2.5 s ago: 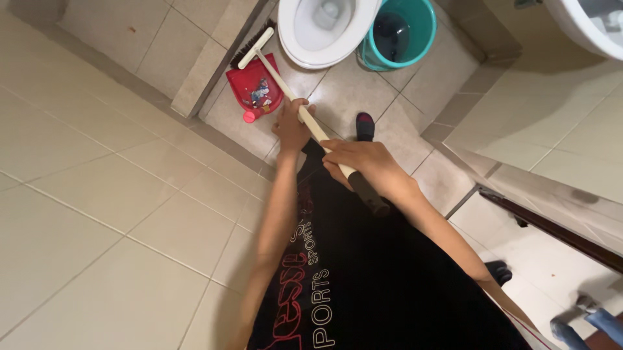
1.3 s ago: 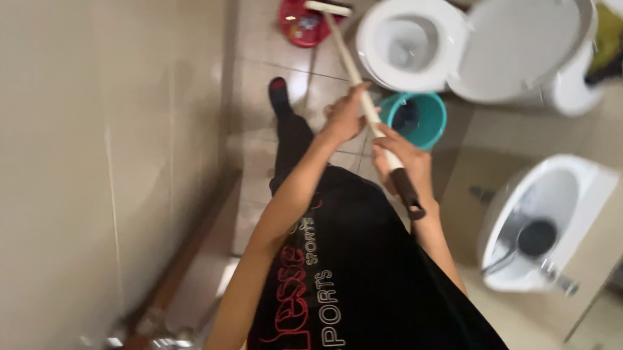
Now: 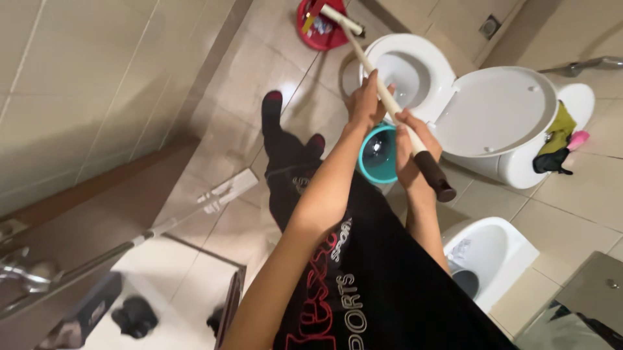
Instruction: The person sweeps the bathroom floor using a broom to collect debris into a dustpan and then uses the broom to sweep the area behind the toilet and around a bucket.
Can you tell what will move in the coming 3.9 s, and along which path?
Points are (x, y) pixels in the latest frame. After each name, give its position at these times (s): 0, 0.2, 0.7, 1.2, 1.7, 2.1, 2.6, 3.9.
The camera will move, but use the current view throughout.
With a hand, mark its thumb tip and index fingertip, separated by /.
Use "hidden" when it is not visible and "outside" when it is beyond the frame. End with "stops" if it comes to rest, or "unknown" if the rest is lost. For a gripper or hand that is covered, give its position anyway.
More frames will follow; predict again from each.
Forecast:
cream long-handled broom: (379, 86) (381, 90) (373, 93) (372, 93) (378, 100) (386, 84) (369, 76) (365, 69)
left hand: (393, 87)/(374, 68) (395, 92)/(382, 75) (389, 100)/(380, 83) (383, 105)/(379, 85) (396, 103)/(386, 91) (402, 92)/(395, 83) (378, 80)/(376, 89) (379, 85)/(373, 71)
right hand: (403, 125)/(402, 113) (406, 137)/(403, 126) (386, 139)/(385, 127) (381, 140)/(384, 127) (395, 155)/(397, 139) (409, 139)/(408, 128) (382, 121)/(381, 107) (370, 120)/(371, 102)

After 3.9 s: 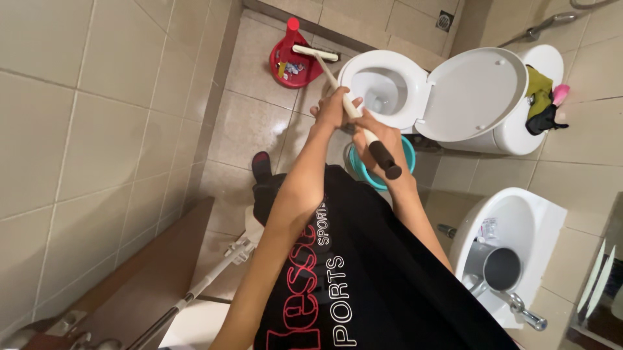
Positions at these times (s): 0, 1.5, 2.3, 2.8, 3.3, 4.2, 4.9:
right hand: (357, 135)/(353, 119) (364, 119)/(361, 111) (365, 121)/(361, 114) (370, 131)/(366, 121) (368, 123)/(366, 110) (369, 124)/(367, 113) (363, 126)/(362, 114)

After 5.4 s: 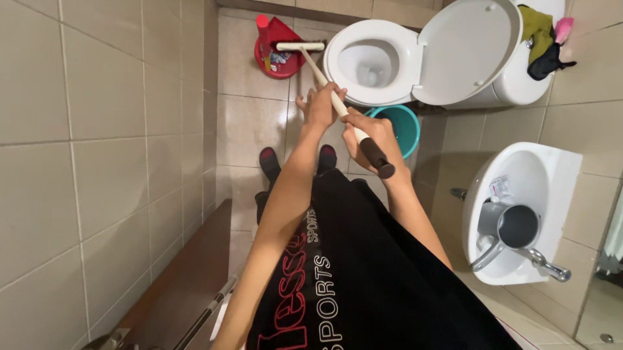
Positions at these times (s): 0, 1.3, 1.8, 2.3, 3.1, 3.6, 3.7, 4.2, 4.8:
cream long-handled broom: (330, 91) (330, 91) (333, 82) (332, 79) (339, 74) (328, 97) (329, 84) (338, 94) (325, 80)
left hand: (345, 92)/(338, 93) (348, 99)/(339, 93) (350, 91)/(340, 85) (349, 89)/(340, 81) (356, 81)/(349, 75) (345, 94)/(337, 89) (344, 98)/(335, 91) (357, 102)/(346, 104) (338, 87)/(330, 83)
right hand: (347, 127)/(344, 117) (343, 132)/(339, 120) (349, 124)/(343, 108) (349, 112)/(344, 101) (357, 110)/(351, 100) (344, 136)/(330, 122) (338, 147)/(332, 134) (363, 133)/(357, 120) (341, 140)/(325, 125)

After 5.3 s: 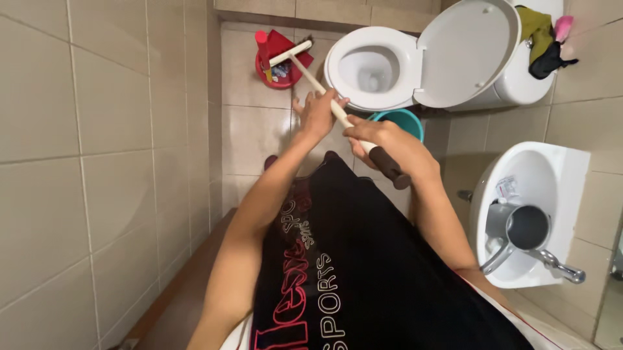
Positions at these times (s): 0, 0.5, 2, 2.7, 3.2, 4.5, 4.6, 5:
cream long-handled broom: (328, 98) (330, 103) (326, 97) (330, 75) (328, 86) (333, 96) (333, 97) (343, 99)
left hand: (347, 99)/(338, 98) (343, 112)/(340, 107) (339, 104)/(333, 102) (341, 79)/(333, 79) (341, 96)/(334, 95) (343, 103)/(339, 96) (344, 104)/(338, 98) (351, 102)/(344, 98)
right hand: (360, 145)/(344, 131) (341, 139)/(336, 125) (333, 138)/(329, 128) (336, 111)/(336, 109) (335, 120)/(333, 117) (344, 145)/(342, 141) (349, 139)/(346, 134) (359, 136)/(356, 129)

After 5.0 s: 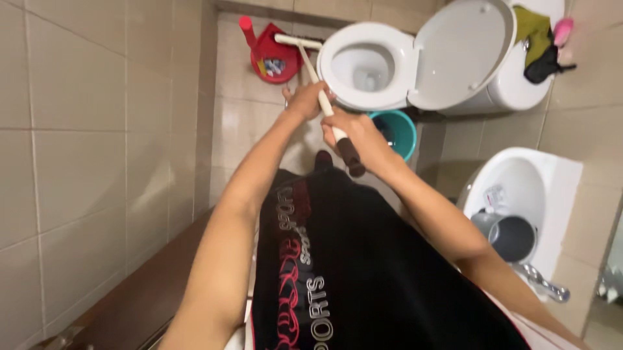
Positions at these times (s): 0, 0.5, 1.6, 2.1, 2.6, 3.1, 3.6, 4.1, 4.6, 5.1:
cream long-handled broom: (320, 90) (322, 98) (316, 88) (285, 65) (295, 33) outside outside (307, 1) (319, 28) (312, 37)
red upright dustpan: (274, 55) (274, 55) (274, 55) (274, 55) (274, 55) (274, 51) (276, 51) (275, 47) (261, 56) (254, 55)
left hand: (334, 96)/(328, 92) (334, 101)/(329, 99) (333, 93)/(326, 87) (313, 78)/(309, 73) (297, 69)/(290, 52) (262, 45)/(251, 29) (257, 54)/(264, 39) (249, 39)/(249, 33) (235, 34)/(233, 28) (226, 25)/(223, 19)
right hand: (327, 127)/(324, 120) (330, 140)/(330, 135) (333, 131)/(326, 121) (275, 108)/(274, 94) (296, 38)/(301, 36) outside outside outside (299, 13)/(302, 14) (296, 24)/(301, 15)

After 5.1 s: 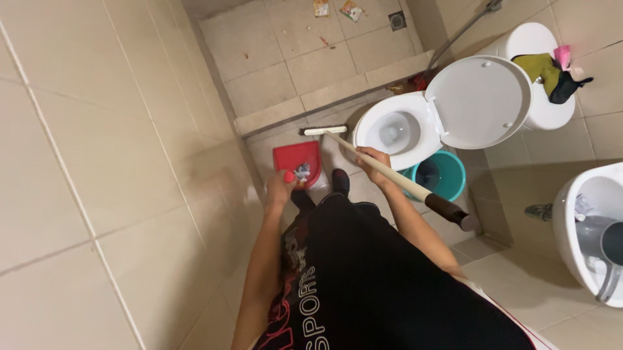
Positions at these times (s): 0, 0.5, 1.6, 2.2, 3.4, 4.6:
cream long-handled broom: (375, 163) (395, 159) (383, 135) (401, 78) (334, 45) (332, 49)
red upright dustpan: (297, 164) (294, 158) (286, 118) (291, 73) (279, 57) (280, 58)
left hand: (297, 178)/(291, 174) (286, 182)/(278, 172) (282, 146)/(275, 131) (291, 91)/(285, 73) (273, 54)/(272, 45) (278, 63)/(278, 41)
right hand: (358, 159)/(358, 151) (375, 155)/(380, 152) (371, 135)/(377, 130) (383, 75)/(387, 72) (320, 43)/(318, 35) (315, 43)/(319, 35)

